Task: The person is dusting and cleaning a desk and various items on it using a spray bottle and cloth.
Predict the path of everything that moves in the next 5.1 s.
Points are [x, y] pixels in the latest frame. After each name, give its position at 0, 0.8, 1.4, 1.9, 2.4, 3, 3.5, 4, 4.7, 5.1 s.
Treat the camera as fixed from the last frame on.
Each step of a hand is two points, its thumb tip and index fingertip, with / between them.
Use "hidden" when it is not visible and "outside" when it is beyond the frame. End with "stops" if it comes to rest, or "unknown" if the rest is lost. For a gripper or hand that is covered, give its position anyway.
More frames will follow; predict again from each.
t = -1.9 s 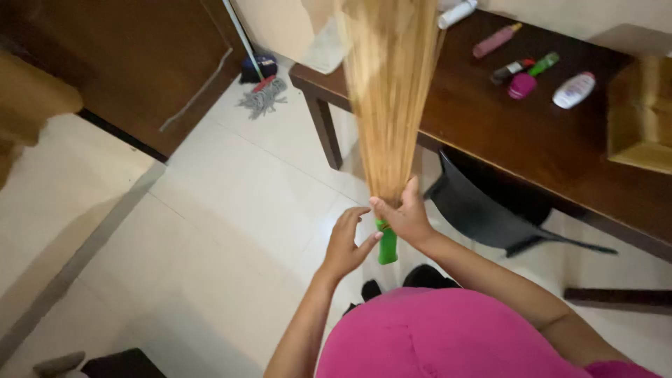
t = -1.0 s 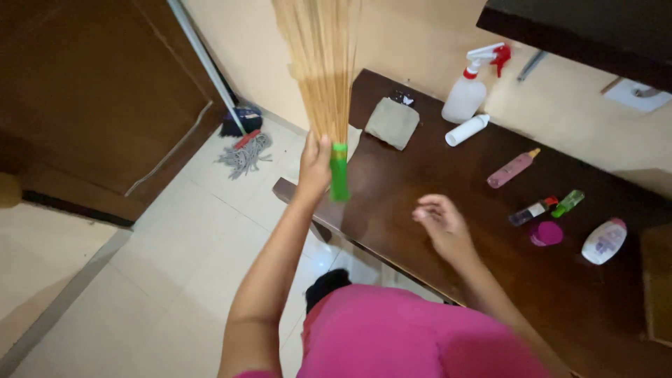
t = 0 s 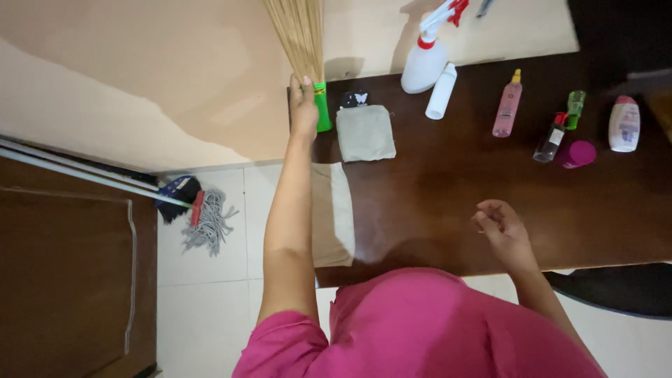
stick broom with green handle: [301, 44] [375, 95] stops
light beige cleaning cloth: [332, 214] [331, 209] [404, 200] [580, 309] outside outside [558, 229] [540, 228] [534, 211] [530, 211]
white spray bottle with red trigger: [427, 55] [427, 55] [427, 55] [427, 55] [427, 55] [427, 55] [427, 55] [427, 55] [427, 55] [428, 76]
left hand: [305, 77]/[308, 69] [319, 177]/[307, 158] [437, 214]/[435, 207] [587, 311]/[593, 294] outside/[661, 341] outside [521, 208]/[523, 206] [520, 187]/[518, 170] [526, 175]/[522, 151] [438, 79]/[427, 64]
right hand: [479, 216]/[479, 208] [468, 204]/[468, 197] [438, 237]/[448, 193] [614, 341]/[624, 320] outside outside [618, 292]/[623, 292] [595, 247]/[625, 254] [548, 214]/[553, 199] [496, 226]/[520, 195]

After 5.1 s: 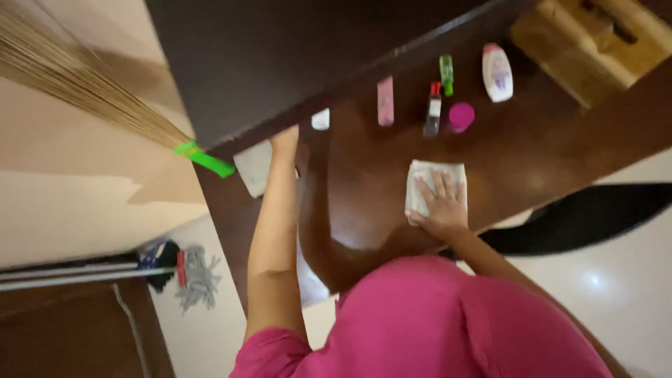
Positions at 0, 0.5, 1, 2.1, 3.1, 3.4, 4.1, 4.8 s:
light beige cleaning cloth: [436, 189] [437, 194] [445, 194] [632, 179] outside outside outside outside
white spray bottle with red trigger: [296, 97] [302, 117] [312, 123] [617, 214] [522, 104] [451, 179] [348, 211] [416, 182]
left hand: [294, 97]/[279, 86] [280, 70]/[266, 56] [303, 86]/[302, 82] outside outside [447, 89]/[421, 41] [347, 193]/[353, 150] [415, 167]/[420, 133]
right hand: [407, 216]/[419, 178] [412, 235]/[420, 186] [429, 219]/[429, 193] [614, 176]/[610, 156] outside outside outside outside

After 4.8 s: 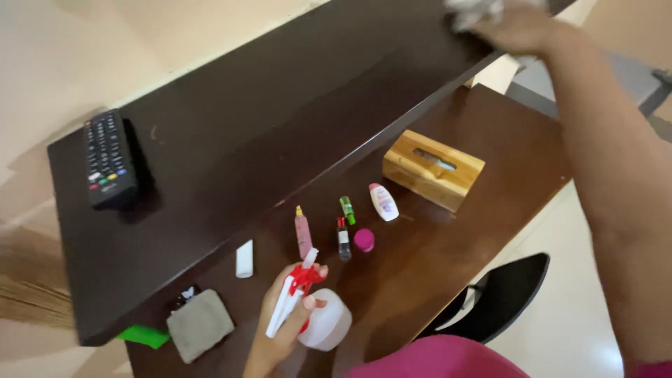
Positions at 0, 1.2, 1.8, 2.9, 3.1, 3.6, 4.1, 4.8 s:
light beige cleaning cloth: [483, 11] [454, 46] [376, 62] outside [341, 11] outside [395, 61] [469, 26]
white spray bottle with red trigger: [313, 311] [407, 271] [407, 248] [334, 299] [337, 295] [331, 306] [368, 285] [372, 290]
left hand: [310, 297]/[312, 265] [403, 252]/[382, 229] [409, 236]/[390, 216] [322, 283]/[329, 275] [325, 284]/[329, 274] [308, 293]/[313, 284] [361, 273]/[339, 252] [368, 278]/[355, 251]
right hand: [465, 29]/[470, 20] [470, 78]/[442, 56] [384, 80]/[359, 55] outside [341, 40]/[321, 31] outside [424, 85]/[396, 71] [476, 58]/[471, 23]

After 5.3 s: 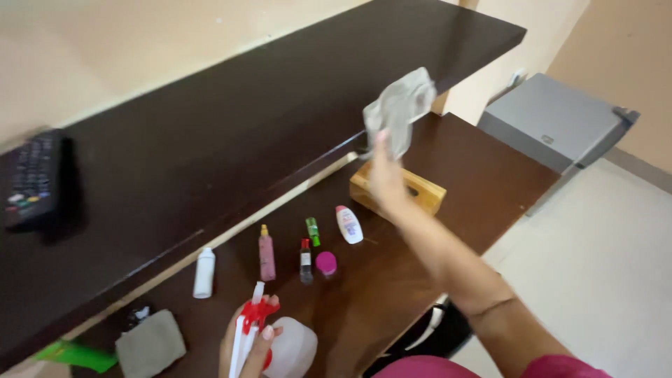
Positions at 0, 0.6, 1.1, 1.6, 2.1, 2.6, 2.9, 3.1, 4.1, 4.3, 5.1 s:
light beige cleaning cloth: [399, 107] [323, 124] [375, 49] [247, 149] [243, 74] [358, 17] [241, 68] [170, 144] [464, 22] [418, 17] [307, 99]
white spray bottle with red trigger: [275, 338] [239, 345] [195, 369] outside [193, 364] [242, 328] [233, 336] [237, 320] [269, 303] [267, 311] [238, 352]
left hand: [268, 328]/[257, 298] [234, 334]/[229, 301] [196, 356]/[194, 320] [183, 365]/[184, 330] [187, 353]/[183, 323] [235, 318]/[230, 293] [233, 322]/[225, 306] [232, 308]/[227, 285] [266, 294]/[263, 269] [264, 305]/[257, 277] [235, 342]/[223, 317]
right hand: [383, 132]/[388, 129] [303, 160]/[306, 125] [344, 69]/[370, 43] [253, 177]/[233, 149] [221, 96]/[215, 75] [331, 28]/[327, 9] [236, 98]/[234, 85] [199, 180]/[168, 151] [444, 46]/[466, 41] [389, 32]/[398, 14] unknown

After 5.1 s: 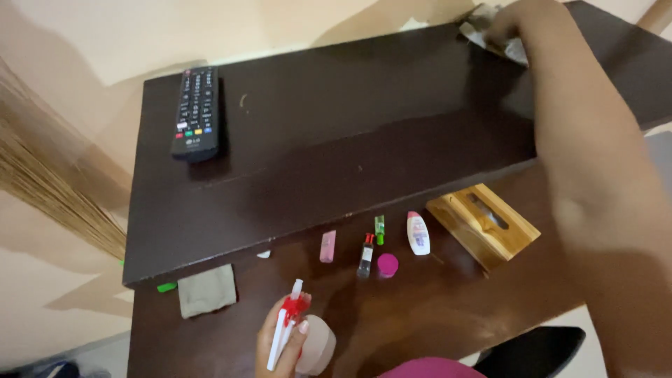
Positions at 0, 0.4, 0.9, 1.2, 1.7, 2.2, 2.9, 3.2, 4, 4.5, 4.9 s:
light beige cleaning cloth: [465, 100] [356, 156] [523, 70] [575, 95] [646, 95] [526, 100] [496, 31] [566, 101] [449, 124] [525, 96] [330, 121]
white spray bottle with red trigger: [304, 336] [317, 329] [349, 304] [381, 300] [389, 296] [409, 294] [407, 302] [376, 309] [382, 303] [350, 307] [255, 354]
left hand: [305, 325]/[296, 296] [318, 318]/[311, 289] [348, 295]/[346, 267] [383, 292]/[384, 266] [395, 282]/[397, 256] [416, 283]/[416, 255] [413, 297]/[408, 263] [379, 302]/[371, 274] [385, 298]/[377, 268] [358, 299]/[354, 265] [262, 344]/[266, 307]

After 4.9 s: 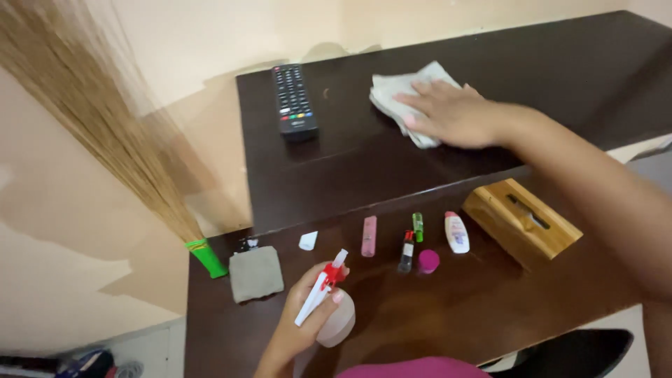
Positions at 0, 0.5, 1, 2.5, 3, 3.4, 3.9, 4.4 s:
light beige cleaning cloth: [412, 101] [372, 133] [406, 138] [406, 138] [406, 138] [406, 138] [384, 135] [286, 94]
white spray bottle with red trigger: [331, 307] [266, 341] [272, 338] hidden [389, 299] [395, 294] [356, 314] [276, 340]
black TV remote: [294, 101] [294, 101] [278, 98] outside outside outside stops
left hand: [338, 298]/[339, 268] [269, 330]/[275, 300] [274, 322]/[276, 292] unknown
right hand: [406, 123]/[395, 96] [365, 137]/[376, 114] [286, 135]/[298, 88] outside unknown

